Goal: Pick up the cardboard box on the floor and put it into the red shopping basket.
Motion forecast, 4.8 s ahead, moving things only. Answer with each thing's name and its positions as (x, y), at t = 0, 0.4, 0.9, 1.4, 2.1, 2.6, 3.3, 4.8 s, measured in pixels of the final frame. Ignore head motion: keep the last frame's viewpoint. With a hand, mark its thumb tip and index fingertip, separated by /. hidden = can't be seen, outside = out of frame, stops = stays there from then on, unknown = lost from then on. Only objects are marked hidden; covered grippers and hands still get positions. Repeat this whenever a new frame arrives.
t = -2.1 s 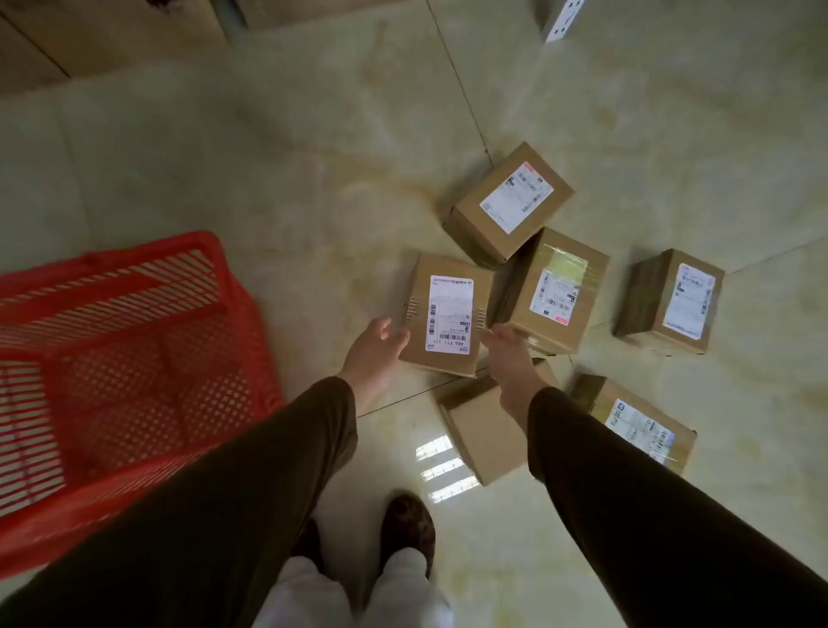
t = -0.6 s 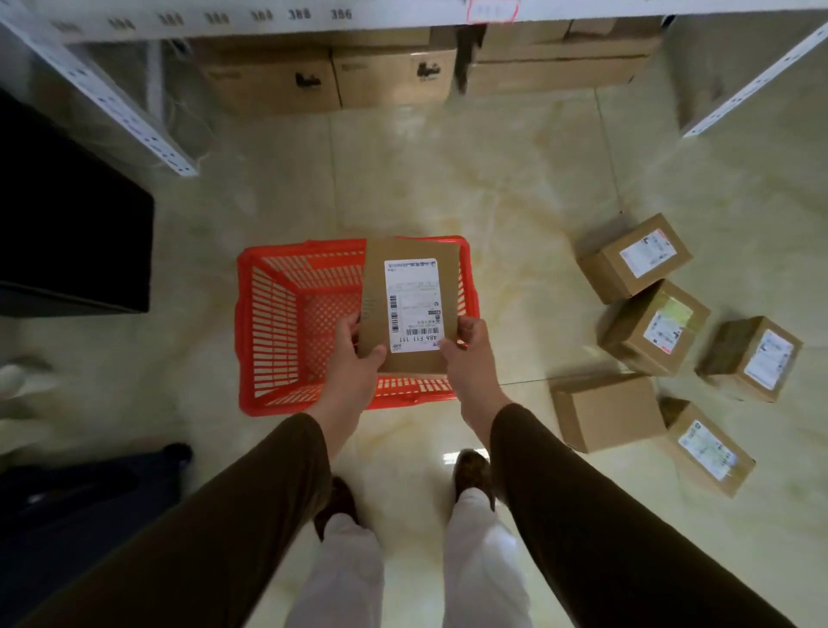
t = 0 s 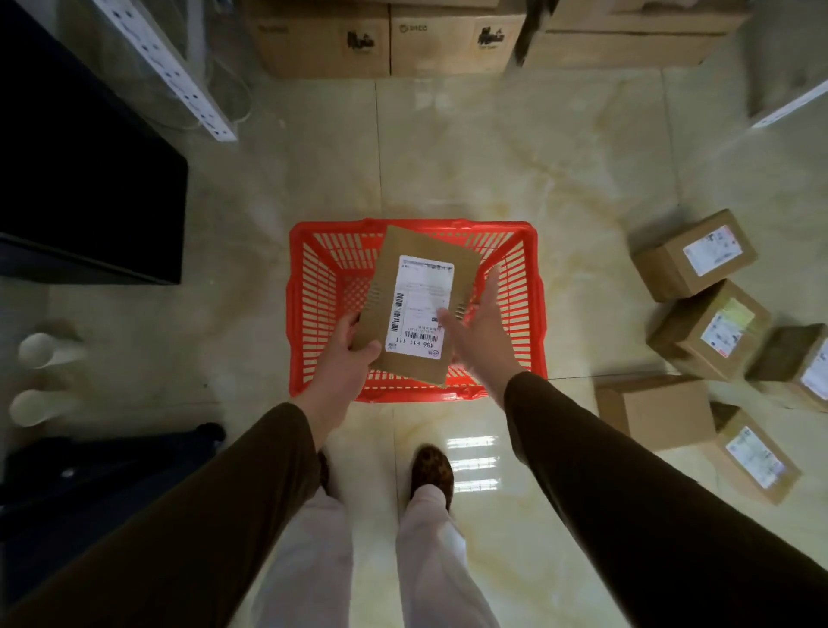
cardboard box with white label: (417, 306) (388, 313) (401, 323) (377, 319) (369, 313) (359, 307) (347, 298) (347, 298)
left hand: (378, 342)/(367, 309) (334, 313)/(333, 290) (363, 301)/(367, 268) (358, 311)/(340, 272) (353, 318)/(347, 278) (343, 329)/(336, 290) (391, 328)/(387, 304) (715, 430)/(698, 407)
right hand: (440, 309)/(495, 261) (427, 301)/(444, 301) (419, 323)/(470, 303) (400, 342)/(414, 339) (387, 349)/(390, 346) (384, 343)/(384, 333) (465, 341)/(464, 329) (821, 442)/(796, 430)

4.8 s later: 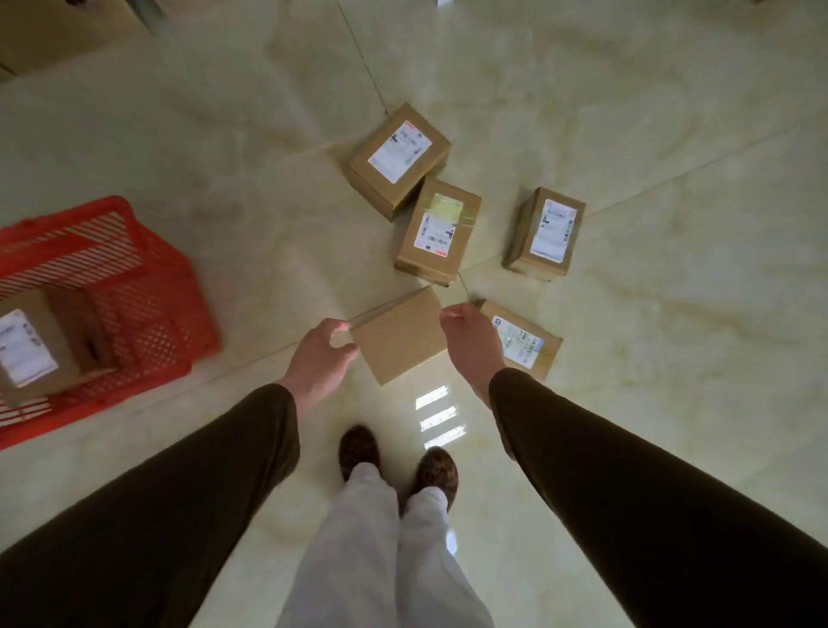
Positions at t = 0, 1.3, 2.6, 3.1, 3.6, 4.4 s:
plain cardboard box: (401, 334) (352, 304) outside (4, 329) (57, 325) (105, 319)
left hand: (355, 343)/(349, 324) (297, 313)/(272, 296) outside outside (19, 331)/outside (75, 361)/(49, 316)
right hand: (448, 318)/(441, 312) (392, 259)/(388, 252) (13, 323)/(39, 284) (47, 320)/(79, 302) (87, 333)/(106, 317) (136, 334)/(155, 320)

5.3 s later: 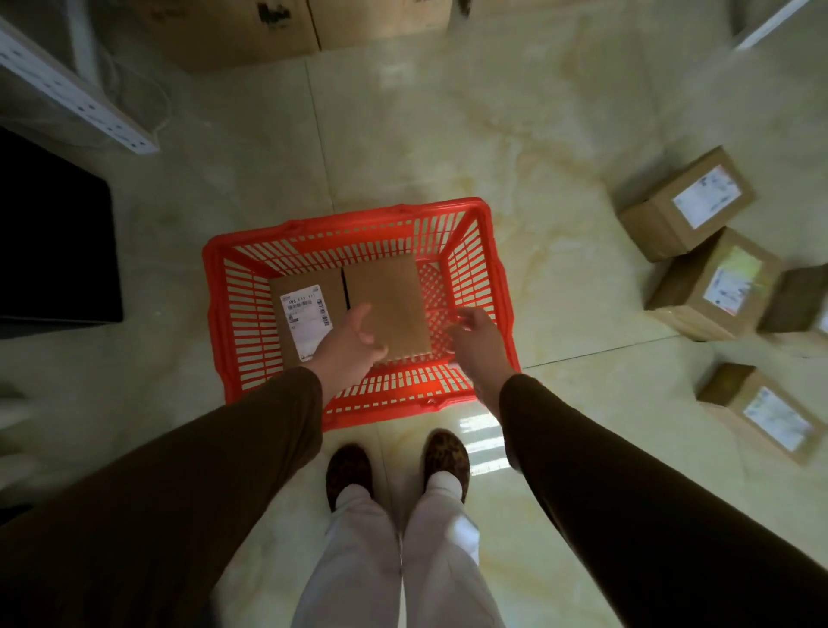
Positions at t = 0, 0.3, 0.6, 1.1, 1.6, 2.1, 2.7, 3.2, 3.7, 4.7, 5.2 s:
slim cardboard box with taped label: (768, 413) (768, 413) (768, 413) (768, 413) (768, 413) (768, 413) (779, 416) outside (780, 345) (465, 356) (438, 324)
left hand: (387, 346)/(369, 302) (457, 348)/(445, 309) (589, 366)/(570, 341) (767, 354)/(749, 341) outside outside/(807, 372) (766, 407)/(752, 389) outside/(805, 326) (717, 342)/(684, 315) (413, 357)/(389, 329) (389, 323)/(356, 327)
right hand: (450, 324)/(453, 312) (533, 341)/(532, 330) (678, 371)/(666, 354) outside/(821, 349) outside outside (814, 423)/(813, 418) outside outside (537, 355)/(554, 330) (498, 300)/(504, 290)

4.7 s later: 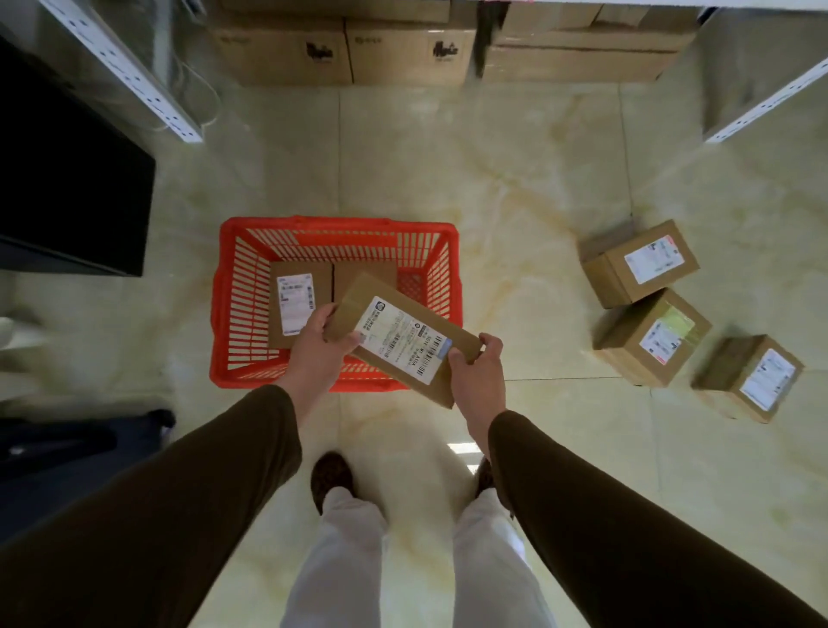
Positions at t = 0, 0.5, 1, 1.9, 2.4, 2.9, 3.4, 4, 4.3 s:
slim cardboard box with taped label: (404, 339) (392, 314) (380, 307) (409, 283) (414, 294) (409, 297) (418, 292) stops
left hand: (362, 331)/(347, 307) (352, 306)/(328, 306) (365, 332)/(348, 316) (415, 326)/(392, 299) (417, 335)/(406, 305) (403, 334)/(393, 291) (400, 330)/(398, 280) (500, 319)/(494, 287) (592, 343)/(579, 310)
right hand: (460, 349)/(481, 334) (443, 304)/(451, 298) (399, 289)/(421, 264) (413, 293)/(430, 281) (428, 310)/(437, 297) (415, 309)/(426, 298) (414, 308)/(409, 305) (567, 359)/(572, 341) (670, 380)/(671, 360)

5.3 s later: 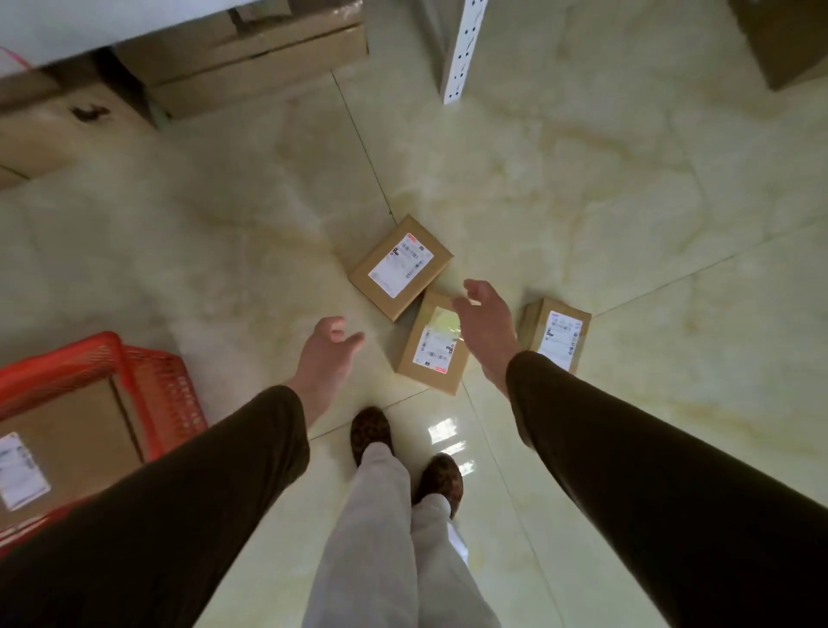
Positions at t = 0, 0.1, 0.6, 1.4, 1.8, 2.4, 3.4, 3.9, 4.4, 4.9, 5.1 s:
cardboard box with red-marked label: (401, 267) (401, 267) (397, 267) (352, 262) (261, 331) (84, 459) outside outside outside outside outside
left hand: (362, 334)/(346, 321) (362, 320)/(346, 310) (376, 287)/(342, 288) (314, 288)/(286, 266) (197, 365)/(180, 346) outside outside outside outside outside outside
right hand: (457, 296)/(461, 281) (451, 282)/(459, 269) (432, 247)/(442, 231) (407, 245)/(398, 233) (314, 337)/(319, 308) (139, 457)/(144, 425) outside outside outside outside outside

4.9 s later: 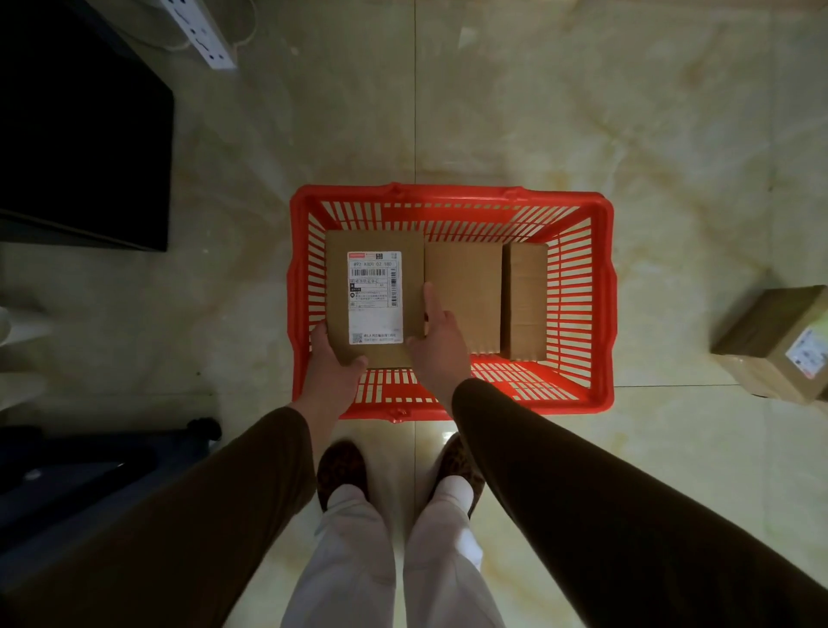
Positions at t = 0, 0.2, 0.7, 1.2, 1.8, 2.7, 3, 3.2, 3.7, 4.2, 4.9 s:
cardboard box with yellow tape: (784, 344) (784, 344) (784, 344) (784, 344) (784, 344) (784, 344) (784, 344) (784, 343) outside outside (589, 332)
left hand: (361, 355)/(326, 319) (363, 357)/(328, 314) (381, 367)/(351, 312) (599, 369)/(561, 326) outside/(808, 412) outside outside/(805, 317) (815, 342)/(798, 328) outside outside (600, 377)/(575, 343)
right hand: (410, 337)/(431, 280) (411, 341)/(434, 285) (462, 360)/(494, 320) (686, 423)/(688, 400) outside outside outside outside/(824, 364) outside outside (701, 366)/(680, 330)

